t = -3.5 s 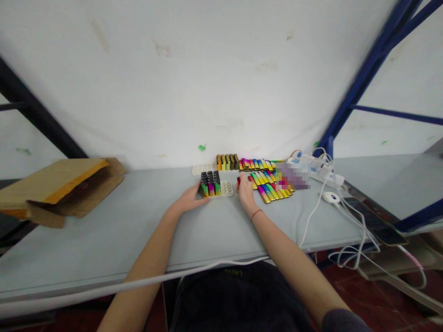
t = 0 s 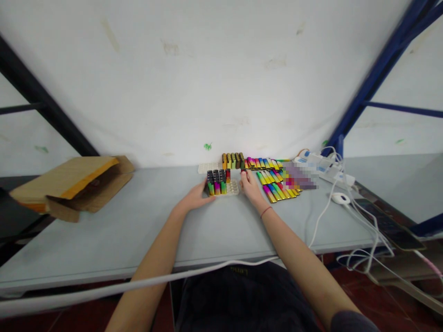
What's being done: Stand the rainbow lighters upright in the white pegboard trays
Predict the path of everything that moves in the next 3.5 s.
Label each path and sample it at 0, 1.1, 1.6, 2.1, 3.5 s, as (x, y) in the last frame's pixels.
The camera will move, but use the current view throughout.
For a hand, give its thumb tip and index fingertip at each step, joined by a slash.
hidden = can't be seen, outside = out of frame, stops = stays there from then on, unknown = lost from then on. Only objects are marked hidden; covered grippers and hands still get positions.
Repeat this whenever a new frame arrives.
red rainbow lighter: (244, 174) hidden hidden hidden (229, 179)

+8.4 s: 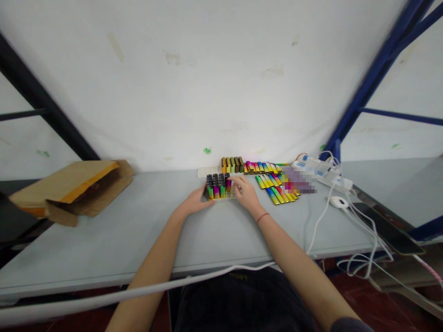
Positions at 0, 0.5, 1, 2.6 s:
green rainbow lighter: (260, 183) (251, 183) (244, 178) (245, 170)
left hand: (215, 201)/(211, 183) (215, 201)/(212, 184) (215, 201)/(212, 183) (217, 191)/(215, 177)
right hand: (237, 184)/(229, 179) (255, 185)/(255, 185) (244, 183)/(242, 177) (251, 158)/(244, 172)

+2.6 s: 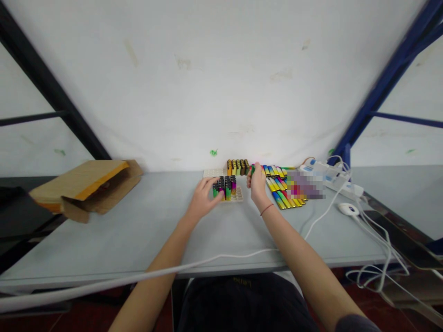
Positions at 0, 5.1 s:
green rainbow lighter: (252, 172) (234, 190)
left hand: (223, 192)/(221, 179) (224, 202)/(221, 183)
right hand: (257, 161)/(250, 174) (263, 186)/(266, 180)

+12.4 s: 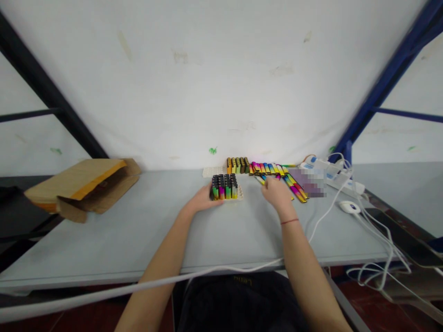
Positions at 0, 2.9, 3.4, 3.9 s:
right hand: (264, 188)/(263, 188) (252, 183)/(250, 187) unknown

